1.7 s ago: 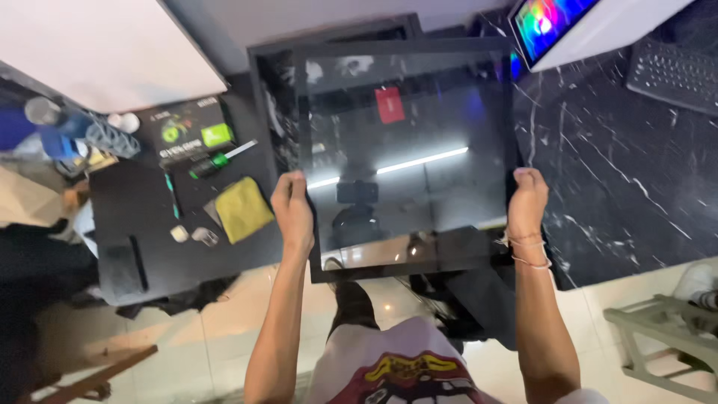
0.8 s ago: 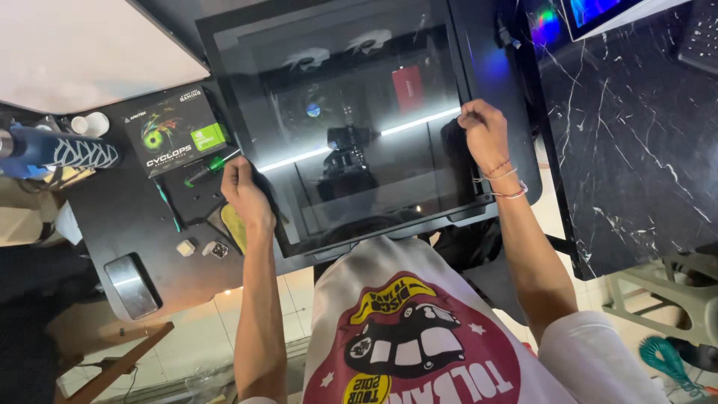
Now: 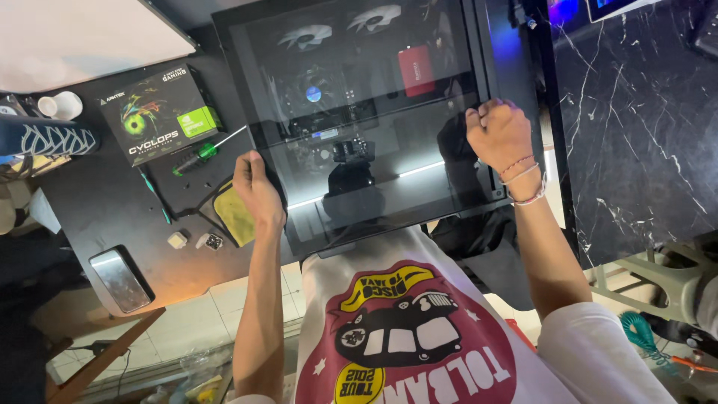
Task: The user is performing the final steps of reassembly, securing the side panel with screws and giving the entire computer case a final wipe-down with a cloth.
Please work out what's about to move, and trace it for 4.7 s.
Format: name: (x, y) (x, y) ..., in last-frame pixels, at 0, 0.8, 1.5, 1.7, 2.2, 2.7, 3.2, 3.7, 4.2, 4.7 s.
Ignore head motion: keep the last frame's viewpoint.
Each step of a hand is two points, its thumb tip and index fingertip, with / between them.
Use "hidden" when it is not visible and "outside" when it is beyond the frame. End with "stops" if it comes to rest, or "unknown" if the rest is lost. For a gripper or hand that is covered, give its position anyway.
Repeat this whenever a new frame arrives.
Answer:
tinted glass side panel: (359, 118) (363, 117) (366, 118) (368, 117) (380, 109) (374, 108) stops
left hand: (253, 163)/(267, 168) (257, 159)/(273, 167) (264, 157)/(274, 165) (262, 159)/(273, 167) (273, 133)/(259, 113) (254, 145)/(264, 144) (247, 201)/(251, 201) (178, 230)/(173, 224) (167, 200)/(166, 194) (214, 192)/(218, 189)
right hand: (472, 120)/(482, 125) (491, 112)/(496, 116) (479, 125)/(492, 122) (483, 104)/(497, 111) (500, 77)/(494, 56) (473, 87)/(476, 102) (272, 188)/(266, 187) (189, 220)/(181, 211) (172, 184)/(178, 181) (208, 57)/(208, 55)

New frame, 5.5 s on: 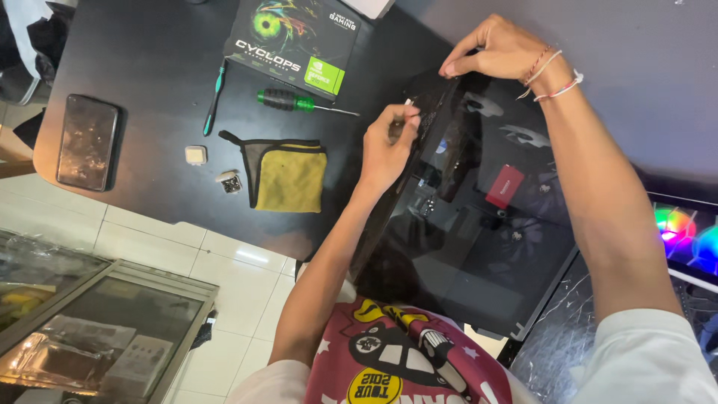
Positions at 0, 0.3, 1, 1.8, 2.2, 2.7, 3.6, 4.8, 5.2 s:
left hand: (415, 126)/(419, 122) (421, 127)/(424, 124) (420, 131)/(423, 127) (421, 131)/(425, 127) (421, 130)/(424, 127) (421, 104)/(423, 99) (457, 79)/(460, 73) (460, 78)/(452, 61) (456, 78)/(455, 62)
right hand: (450, 76)/(445, 79) (455, 77)/(448, 82) (445, 88)/(461, 82) (442, 93)/(459, 78) (449, 79)/(449, 87) (468, 50)/(447, 57) (474, 41)/(454, 60) (470, 44)/(452, 62) (470, 45)/(451, 64)

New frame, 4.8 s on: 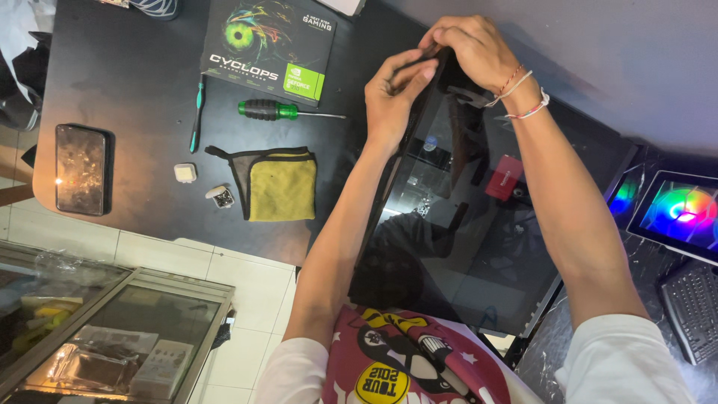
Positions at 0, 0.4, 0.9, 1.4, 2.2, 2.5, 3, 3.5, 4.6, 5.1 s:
left hand: (433, 78)/(424, 59) (429, 78)/(426, 61) (433, 74)/(426, 67) (434, 76)/(425, 63) (426, 77)/(415, 48) (438, 77)/(420, 47) (439, 75)/(429, 50) (343, 96)/(342, 82) (339, 268)/(341, 259) (342, 278)/(345, 269)
right hand: (443, 39)/(427, 59) (442, 41)/(427, 60) (440, 40)/(426, 61) (442, 40)/(426, 62) (442, 41)/(427, 61) (439, 43)/(426, 62) (428, 47)/(418, 67) (361, 91)/(361, 84) (346, 243)/(345, 241) (348, 251)/(347, 250)

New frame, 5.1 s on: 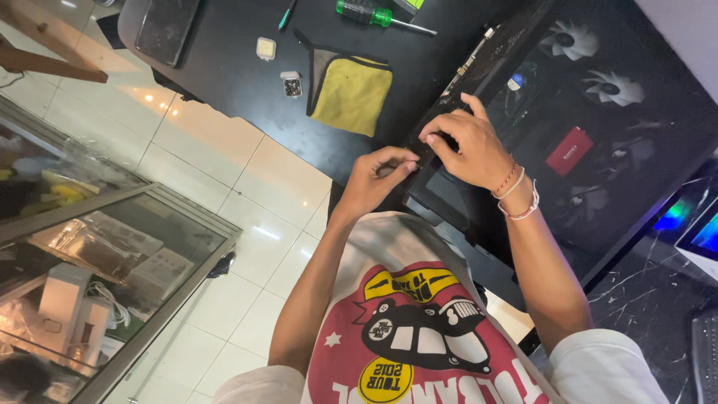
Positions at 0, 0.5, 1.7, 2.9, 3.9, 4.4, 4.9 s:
left hand: (414, 170)/(419, 162) (417, 173)/(422, 163) (422, 179)/(423, 147) (428, 173)/(415, 149) outside outside (485, 52)/(490, 55)
right hand: (428, 143)/(425, 144) (428, 146)/(424, 145) (428, 146)/(423, 143) (427, 146)/(423, 144) outside outside (525, 23)/(534, 13)

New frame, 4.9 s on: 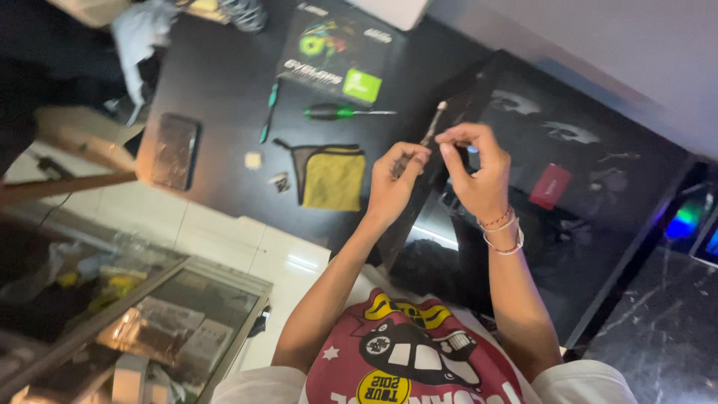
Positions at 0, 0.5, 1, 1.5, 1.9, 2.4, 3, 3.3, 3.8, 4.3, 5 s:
yellow microfiber cloth: (331, 177) (331, 177) (331, 177) (331, 177) (331, 177) (330, 175) (338, 180) (335, 177) (355, 199) (444, 235) (501, 280)
small plastic screw box: (279, 182) (279, 182) (281, 189) (292, 174) (279, 140) (285, 133) (291, 128) stops
small cream square box: (254, 160) (254, 160) (254, 160) (254, 160) (255, 155) (262, 147) (272, 138) stops
left hand: (424, 159)/(430, 160) (323, 227)/(326, 220) (262, 179)/(265, 178) (272, 181)/(271, 167) (246, 161)/(245, 143) (272, 142)/(269, 125) (303, 146)/(314, 117) (318, 181)/(325, 151) (331, 212)/(331, 202) (419, 255)/(423, 242) (490, 296)/(505, 275)
right hand: (443, 148)/(448, 141) (331, 240)/(329, 229) (259, 174)/(267, 174) (280, 175)/(291, 180) (263, 143)/(268, 150) (291, 182)/(321, 177) (306, 202)/(334, 187) (348, 193)/(362, 188) (377, 206)/(368, 188) (445, 279)/(452, 265) (527, 312)/(534, 283)

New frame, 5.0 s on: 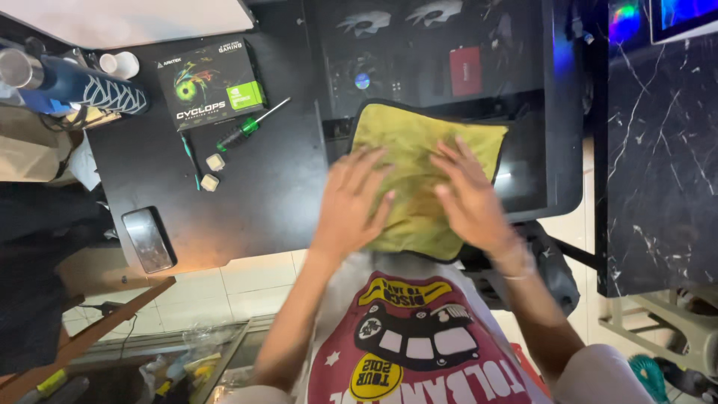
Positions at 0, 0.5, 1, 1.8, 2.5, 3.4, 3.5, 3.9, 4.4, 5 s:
yellow microfiber cloth: (420, 180) (435, 132) (479, 137) (374, 94) (434, 176) (444, 27) (478, 32) (501, 118) (398, 178) (450, 185)
left hand: (394, 198)/(396, 171) (444, 123)/(437, 81) (513, 140)/(514, 97) (377, 79)/(349, 45) (450, 192)/(439, 152) outside outside (558, 115)/(553, 67) (406, 192)/(390, 155) (479, 214)/(465, 169)
right hand: (438, 191)/(432, 162) (437, 127)/(434, 83) (499, 139)/(509, 96) (370, 85)/(356, 46) (438, 193)/(443, 152) outside outside (531, 124)/(552, 81) (395, 192)/(394, 152) (459, 209)/(467, 171)

